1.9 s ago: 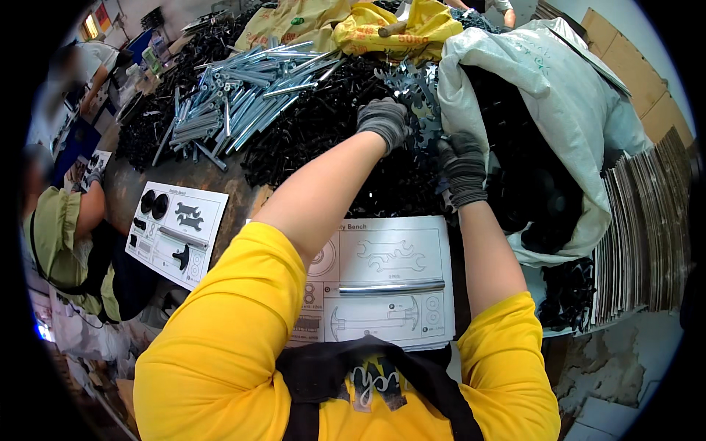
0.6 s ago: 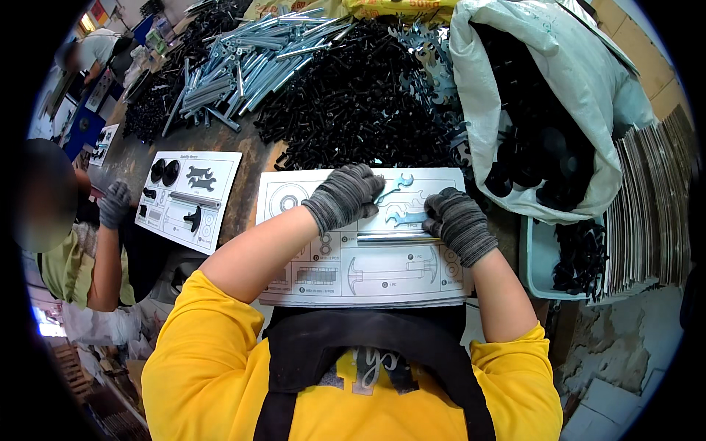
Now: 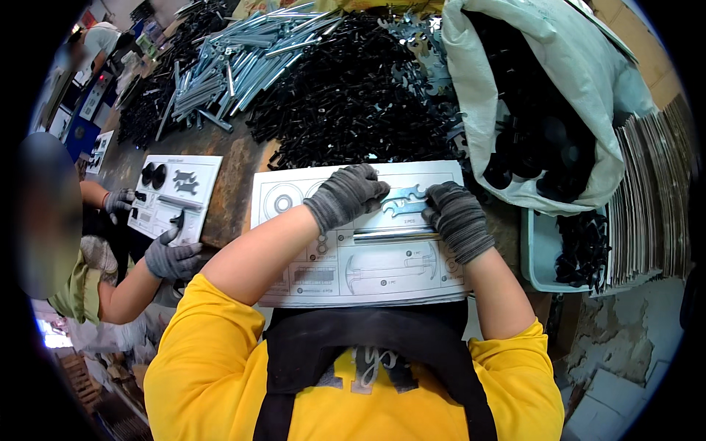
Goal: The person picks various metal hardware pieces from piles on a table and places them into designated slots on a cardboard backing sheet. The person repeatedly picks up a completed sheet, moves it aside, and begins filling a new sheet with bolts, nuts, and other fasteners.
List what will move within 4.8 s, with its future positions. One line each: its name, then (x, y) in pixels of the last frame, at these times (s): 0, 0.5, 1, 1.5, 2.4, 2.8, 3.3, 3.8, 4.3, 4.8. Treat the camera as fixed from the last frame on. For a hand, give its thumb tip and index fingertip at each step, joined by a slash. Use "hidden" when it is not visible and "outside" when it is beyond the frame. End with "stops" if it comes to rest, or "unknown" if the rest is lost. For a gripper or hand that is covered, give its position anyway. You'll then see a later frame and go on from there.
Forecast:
round black plastic disc: hidden hidden hidden (366, 178) (277, 203) stops
round black plastic disc: hidden hidden hidden (405, 155) (322, 202) stops
left hand: (373, 202)/(385, 191) (370, 210)/(381, 190) (371, 203)/(381, 185) (373, 187)/(381, 152) (282, 188)/(275, 165) (277, 112)/(271, 109) (282, 116)/(274, 113) (291, 141)/(280, 133) (278, 144)/(269, 140) (259, 244)/(261, 234)
right hand: (426, 209)/(432, 194) (513, 181)/(521, 143) (531, 154)/(535, 137) (395, 167)/(390, 144) (332, 190)/(329, 165) (324, 108)/(319, 95) (325, 99)/(323, 90) (324, 131)/(320, 114) (302, 170)/(301, 153) (319, 250)/(313, 235)

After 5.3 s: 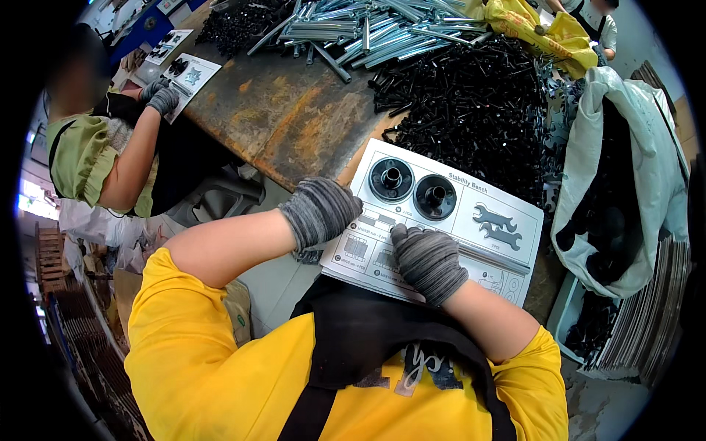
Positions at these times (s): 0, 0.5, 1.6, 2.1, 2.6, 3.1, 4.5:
long black bolt: (360, 209) (364, 210) (376, 216) stops
long black bolt: (393, 227) (392, 229) (375, 223) stops
left hand: (350, 211)/(338, 207) (353, 211)/(352, 205) (369, 163)/(376, 145) (388, 135)/(389, 126) (373, 136)/(390, 138) (373, 120)/(386, 116) (276, 217)/(277, 193)
right hand: (398, 253)/(407, 238) (398, 239)/(404, 230) (434, 178)/(437, 158) (486, 136)/(472, 104) (488, 116)/(487, 110) (480, 124)/(473, 107) (383, 260)/(390, 246)

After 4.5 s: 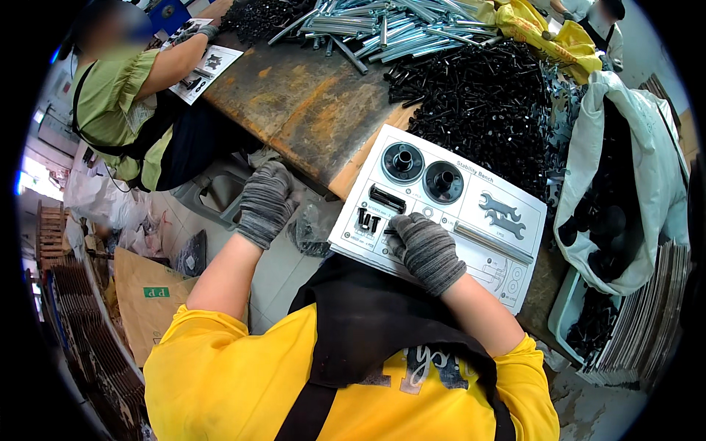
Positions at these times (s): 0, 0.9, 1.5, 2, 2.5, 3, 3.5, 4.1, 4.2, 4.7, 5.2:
printed cardboard backing sheet: (443, 217) (443, 217) (443, 217) (443, 217) (443, 217) (443, 217) (443, 223) (368, 182) (352, 170) (306, 137) (289, 111)
flat silver wrench: (499, 207) (499, 207) (499, 207) (499, 207) (499, 207) (499, 207) (498, 208) (425, 169) (410, 159) (353, 122) (329, 99)
flat silver wrench: (504, 224) (504, 224) (504, 224) (504, 224) (504, 224) (504, 224) (505, 225) (433, 187) (417, 179) (357, 137) (330, 110)
round black plastic disc: (403, 162) (403, 162) (403, 162) (403, 162) (403, 162) (403, 162) (401, 161) (326, 118) (314, 111) (278, 86) (266, 70)
round black plastic disc: (443, 182) (443, 182) (443, 182) (443, 182) (443, 182) (443, 182) (441, 182) (362, 138) (348, 129) (302, 98) (286, 80)
long black bolt: (387, 196) (387, 196) (387, 196) (387, 196) (387, 196) (387, 196) (386, 196) (306, 146) (293, 138) (255, 103) (245, 84)
long black bolt: (386, 203) (386, 203) (386, 203) (386, 203) (386, 203) (386, 203) (385, 202) (303, 152) (290, 143) (252, 108) (243, 88)
bunch of short black bolts: (368, 220) (361, 228) (366, 225) (366, 225) (366, 225) (366, 225) (366, 226) (280, 170) (267, 160) (232, 121) (224, 98)
black T-shaped handle: hidden hidden hidden hidden (499, 280) (497, 275) (499, 276) (414, 238) (395, 228) (328, 178) (302, 142)
silver metal rod: (493, 243) (493, 243) (493, 243) (493, 243) (493, 243) (493, 243) (489, 243) (414, 203) (397, 193) (336, 151) (314, 123)
left hand: (287, 194)/(291, 170) (363, 242)/(373, 214) (354, 196)/(351, 191) (356, 198)/(362, 185) (351, 193)/(357, 180) (334, 203)/(339, 184) (331, 229)/(331, 220) (251, 173)/(266, 168) (249, 170)/(261, 163) (254, 157)/(265, 151) (267, 151)/(276, 147)
right hand: (391, 240)/(398, 228) (388, 250)/(387, 236) (589, 298)/(596, 294) (583, 296)/(589, 286) (504, 278)/(503, 262) (499, 277)/(503, 266) (526, 273)/(530, 255) (466, 257)/(461, 235) (451, 249)/(445, 227) (384, 204)/(375, 184) (352, 170)/(343, 152)

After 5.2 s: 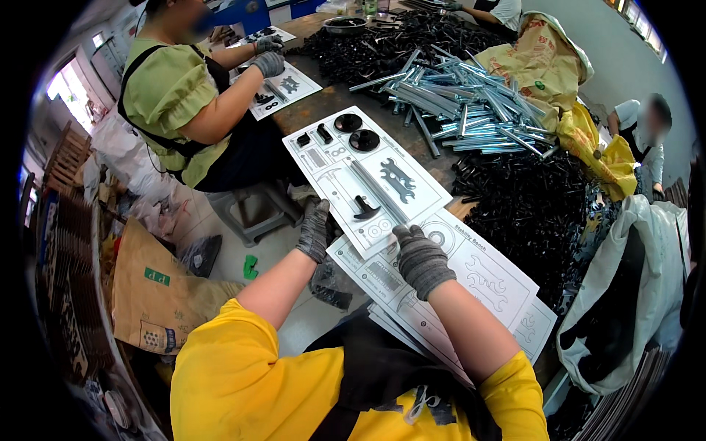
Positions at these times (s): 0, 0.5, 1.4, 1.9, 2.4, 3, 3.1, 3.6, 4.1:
printed cardboard backing sheet: (357, 171) (349, 160) stops
stack of printed cardboard sheets: (452, 289) (435, 286) (462, 314) (468, 316) stops
flat silver wrench: (399, 173) (382, 164) (380, 157) stops
flat silver wrench: (398, 185) (379, 176) (376, 165) stops
round black plastic disc: (364, 140) (355, 130) (352, 125) stops
long black bolt: (325, 132) (321, 121) stops
long black bolt: (323, 136) (319, 124) stops
bunch of short black bolts: (303, 140) (300, 127) stops
black T-shaped handle: (365, 208) (344, 195) (346, 189) stops
silver metal rod: (379, 193) (360, 180) (361, 171) stops
left hand: (324, 201)/(332, 198) (320, 190)/(321, 185) (414, 255)/(418, 232) (461, 325)/(480, 300) (463, 326)/(481, 302) (462, 327)/(481, 302) (462, 327)/(481, 302) (518, 307)/(525, 284) (511, 297)/(518, 288)
right hand: (405, 250)/(400, 229) (510, 294)/(525, 273) (525, 350)/(538, 335) (567, 283)/(570, 268) (568, 290)/(569, 282) (569, 285)/(573, 274) (575, 287)/(577, 279) (565, 299)/(561, 292) (523, 333)/(533, 330)

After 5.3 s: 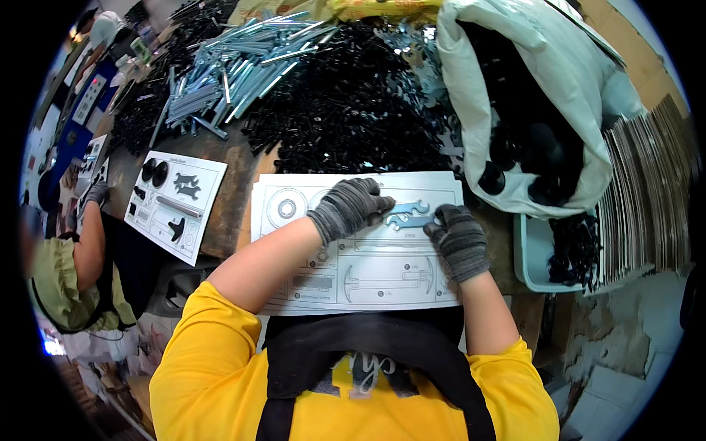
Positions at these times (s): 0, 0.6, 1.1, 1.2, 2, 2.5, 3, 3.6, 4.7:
silver metal rod: hidden hidden (252, 86) (273, 95) (406, 245) (392, 245) stops
round black plastic disc: hidden hidden hidden hidden hidden (336, 203) (289, 198) (287, 206) (287, 206)
round black plastic disc: hidden hidden hidden hidden hidden (358, 210) (331, 206) stops
left hand: (378, 212)/(391, 203) (249, 94)/(230, 84) (253, 104)/(258, 110) (269, 128)/(272, 129) (361, 252)/(361, 240) (350, 222)/(348, 175) (288, 215)/(290, 187) (272, 172)/(267, 154) (244, 129)/(240, 122)
right hand: (430, 226)/(442, 213) (433, 238)/(445, 211) (438, 230)/(447, 211) (461, 210)/(468, 195) (514, 135)/(517, 122) (375, 189)/(367, 183) (333, 201)/(333, 181) (359, 184)/(358, 163) (314, 187)/(316, 172)

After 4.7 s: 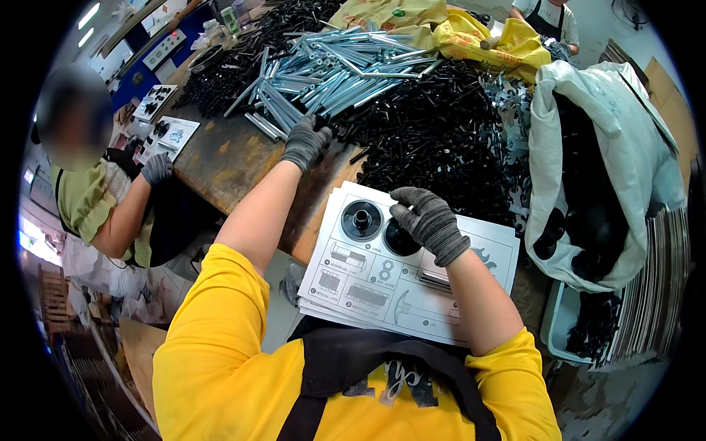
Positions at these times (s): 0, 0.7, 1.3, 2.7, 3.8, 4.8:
long black bolt: hidden hidden (310, 223) (340, 247) (351, 253) (351, 253)
long black bolt: hidden (333, 150) (327, 156) hidden (350, 260) (350, 260)
left hand: (329, 132)/(326, 124) (296, 160)/(300, 152) (310, 232)/(315, 218) (327, 248)/(327, 243) (338, 232)/(342, 214) (354, 171)/(363, 164)
right hand: (392, 209)/(395, 195) (346, 159)/(351, 148) (341, 167)/(342, 156) (366, 271)/(370, 264) (389, 247)/(388, 232) (452, 158)/(449, 148)

